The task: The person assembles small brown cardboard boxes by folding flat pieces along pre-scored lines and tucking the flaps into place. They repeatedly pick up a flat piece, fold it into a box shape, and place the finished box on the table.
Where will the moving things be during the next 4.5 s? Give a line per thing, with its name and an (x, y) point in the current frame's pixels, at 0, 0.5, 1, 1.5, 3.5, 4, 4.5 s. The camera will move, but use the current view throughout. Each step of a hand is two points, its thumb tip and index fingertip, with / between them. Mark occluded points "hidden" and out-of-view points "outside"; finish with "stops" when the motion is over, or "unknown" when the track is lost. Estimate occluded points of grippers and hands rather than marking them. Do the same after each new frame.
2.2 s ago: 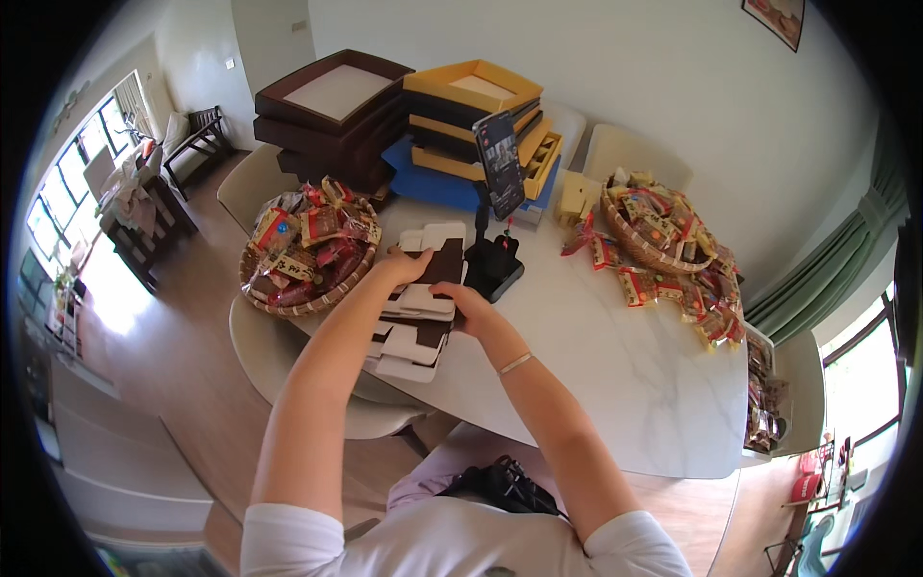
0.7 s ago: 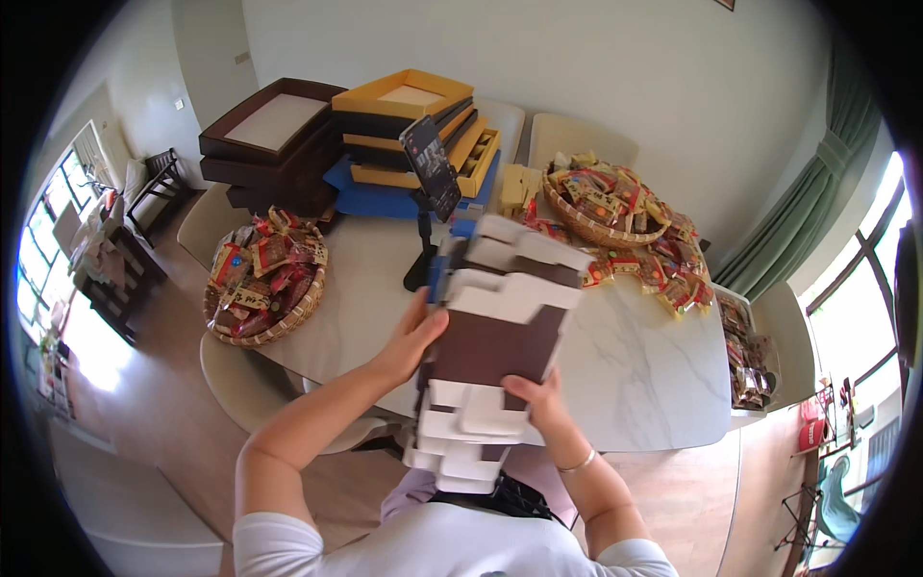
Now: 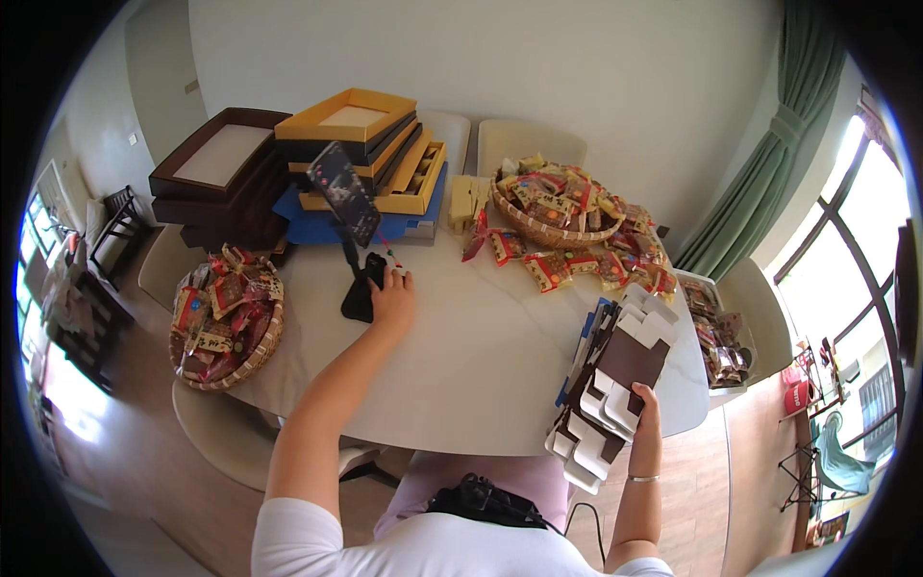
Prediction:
stack of flat brown and white cardboard box blanks: (613, 382) (584, 380) (574, 374) (572, 378) (560, 374) (558, 372) (548, 373)
smartphone on a black stand: (362, 286) (315, 291) (310, 286) (309, 290) (377, 290) stops
left hand: (405, 294)/(405, 272) (358, 302)/(358, 280) (346, 301)/(351, 281) (350, 295)/(353, 275) unknown
right hand: (634, 385)/(629, 380) (608, 375)/(604, 366) (595, 364)/(593, 362) (594, 369)/(593, 362) (580, 367)/(576, 357) stops

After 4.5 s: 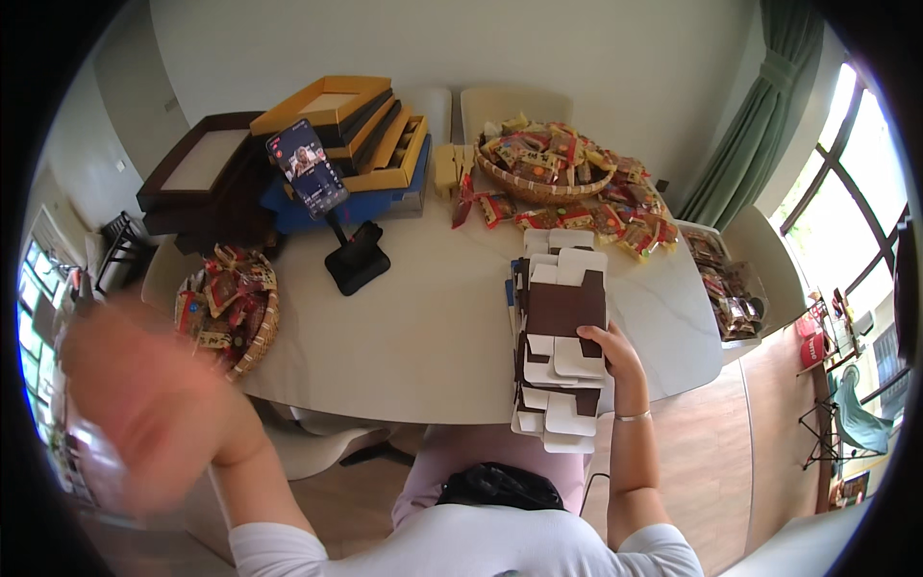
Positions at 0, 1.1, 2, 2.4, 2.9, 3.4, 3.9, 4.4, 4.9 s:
stack of flat brown and white cardboard box blanks: (561, 336) (571, 336) (573, 336) (573, 336) (570, 336) (553, 327) (545, 271) (536, 284) (513, 273)
smartphone on a black stand: (353, 255) (343, 262) (327, 280) (322, 285) stops
left hand: (245, 330)/(260, 294) (350, 295)/(337, 291) (334, 316)/(321, 311) (330, 322)/(317, 317) (334, 324)/(322, 322) (539, 309)/(497, 293) (533, 261)/(508, 215) (520, 317)/(501, 265) (519, 291)/(538, 301)
right hand: (591, 332)/(590, 320) (591, 330)/(591, 317) (592, 331)/(592, 317) (593, 331)/(592, 318) (591, 330)/(590, 317) (570, 327)/(577, 305) (550, 284)/(578, 245) (540, 327)/(575, 267) (533, 286)/(524, 222)

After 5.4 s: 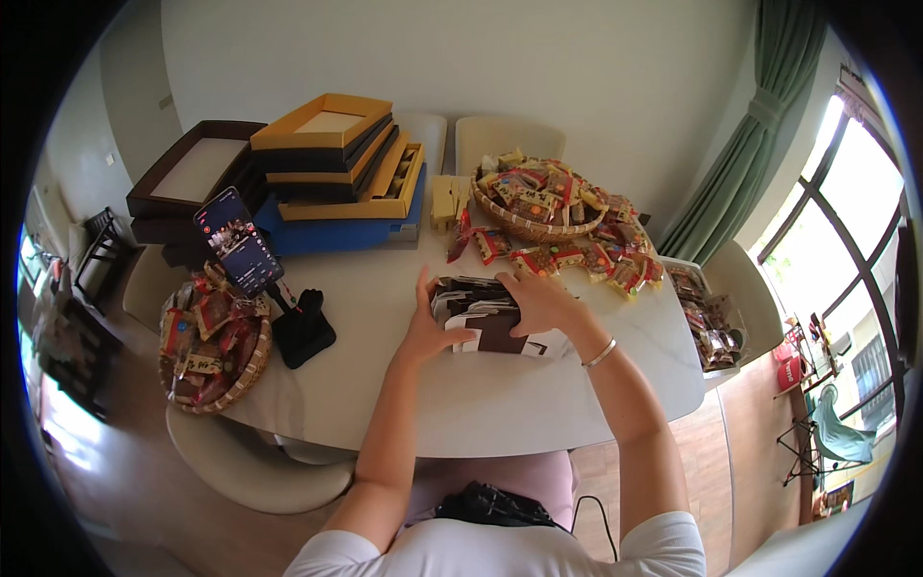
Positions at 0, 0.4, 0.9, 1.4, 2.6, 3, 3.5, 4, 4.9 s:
stack of flat brown and white cardboard box blanks: (487, 313) (457, 292) (478, 316) (501, 309) (405, 299) (410, 302) (401, 294) stops
small brown folding cardboard box: hidden hidden hidden hidden (410, 275) (427, 266) (531, 281) (529, 311) (528, 371)
left hand: (478, 332)/(436, 266) (406, 281)/(377, 272) (459, 297)/(449, 284) (484, 291)/(478, 276) (380, 277)/(372, 270) (393, 274)/(380, 259) (516, 283)/(504, 264) (511, 306)/(516, 306) (524, 321)/(516, 334)
right hand: (519, 334)/(505, 274) (462, 287)/(466, 268) (488, 298)/(481, 302) (510, 297)/(513, 302) (430, 279)/(447, 294) (433, 273)/(453, 282) (554, 269)/(543, 264) (545, 308)/(538, 306) (535, 314)/(537, 323)

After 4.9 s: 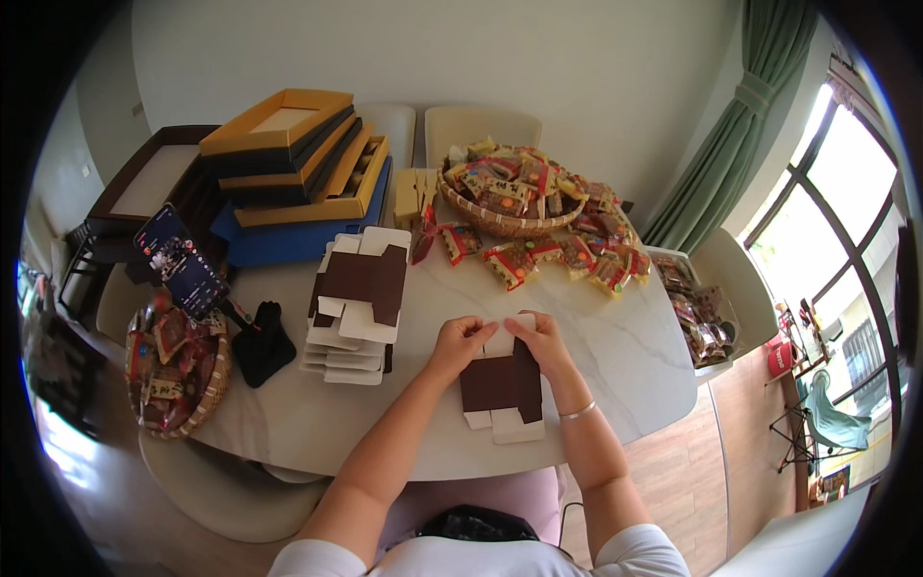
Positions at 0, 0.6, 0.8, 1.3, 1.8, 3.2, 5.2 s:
small brown folding cardboard box: (502, 381) (502, 378) (511, 359) (504, 325) (488, 279) (494, 320) (503, 329)
left hand: (496, 326)/(488, 340) (492, 319)/(484, 336) (484, 307)/(484, 331) (484, 313)/(487, 321) (489, 320)/(489, 321) (470, 302)/(485, 309) (490, 317)/(486, 292)
right hand: (508, 319)/(510, 327) (524, 304)/(528, 325) (548, 296)/(547, 316) (515, 318)/(511, 315) (508, 322)/(511, 330) (520, 315)/(512, 322) (534, 315)/(530, 287)

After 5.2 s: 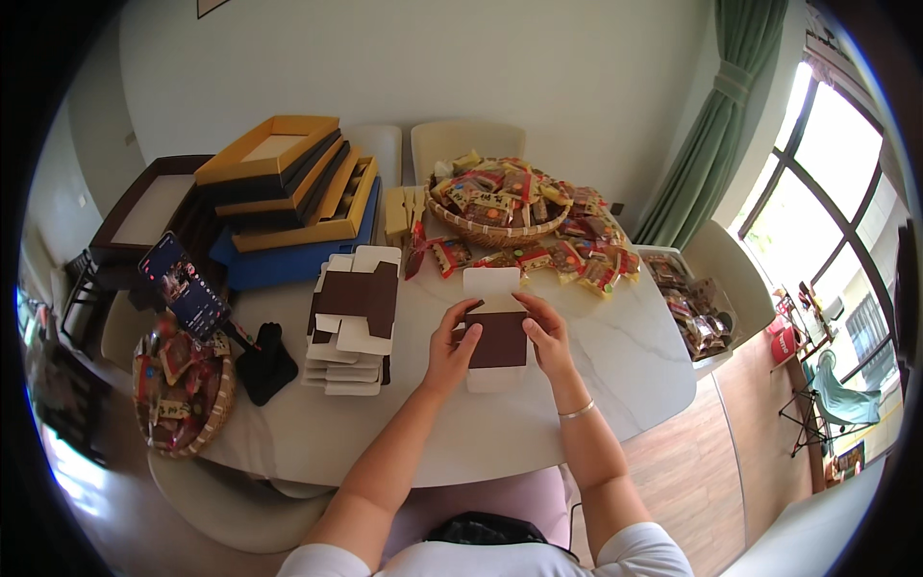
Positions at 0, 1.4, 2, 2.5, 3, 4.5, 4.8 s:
small brown folding cardboard box: (495, 336) (495, 340) (502, 354) (499, 338) (498, 336) (492, 329) (510, 338)
left hand: (481, 325)/(476, 301) (479, 323)/(481, 310) (489, 327)/(493, 325) (506, 352)/(480, 306) (505, 367)/(481, 300) (493, 355)/(476, 297) (494, 358)/(484, 301)
right hand: (523, 320)/(518, 294) (518, 317)/(507, 311) (520, 314)/(515, 308) (520, 314)/(514, 317) (520, 312)/(505, 298) (506, 324)/(501, 297) (524, 315)/(521, 290)

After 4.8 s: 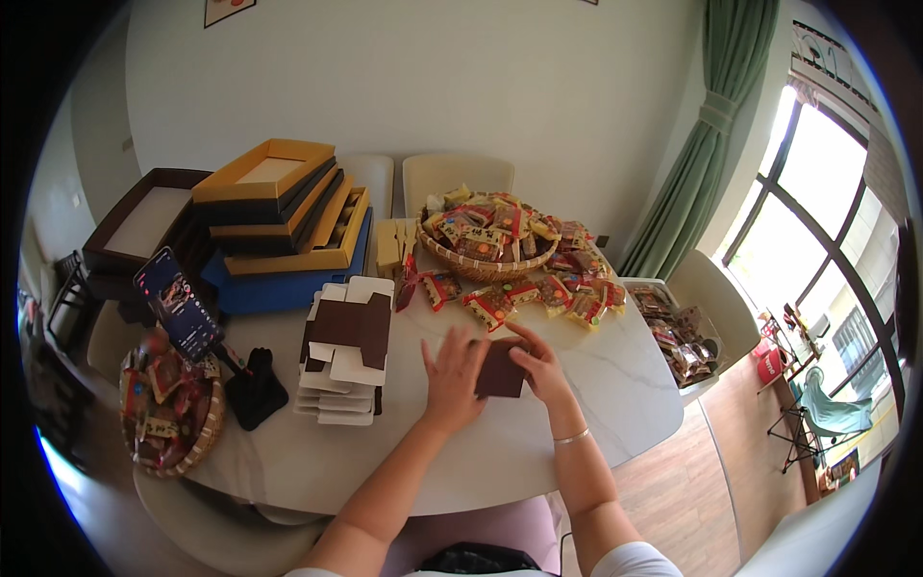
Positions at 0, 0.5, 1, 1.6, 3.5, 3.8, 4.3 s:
small brown folding cardboard box: (499, 369) (482, 360) (486, 363) (496, 363) stops
left hand: (484, 389)/(475, 333) (479, 362)/(465, 328) (464, 350)/(456, 332) (485, 370)/(470, 339) (510, 390)/(485, 336) (508, 393)/(485, 334) (509, 388)/(482, 329)
right hand: (513, 347)/(510, 323) (493, 378)/(491, 344) (491, 378)/(494, 346) (519, 340)/(514, 344) (511, 344)/(504, 340) (514, 339)/(507, 340) (510, 342)/(506, 327)

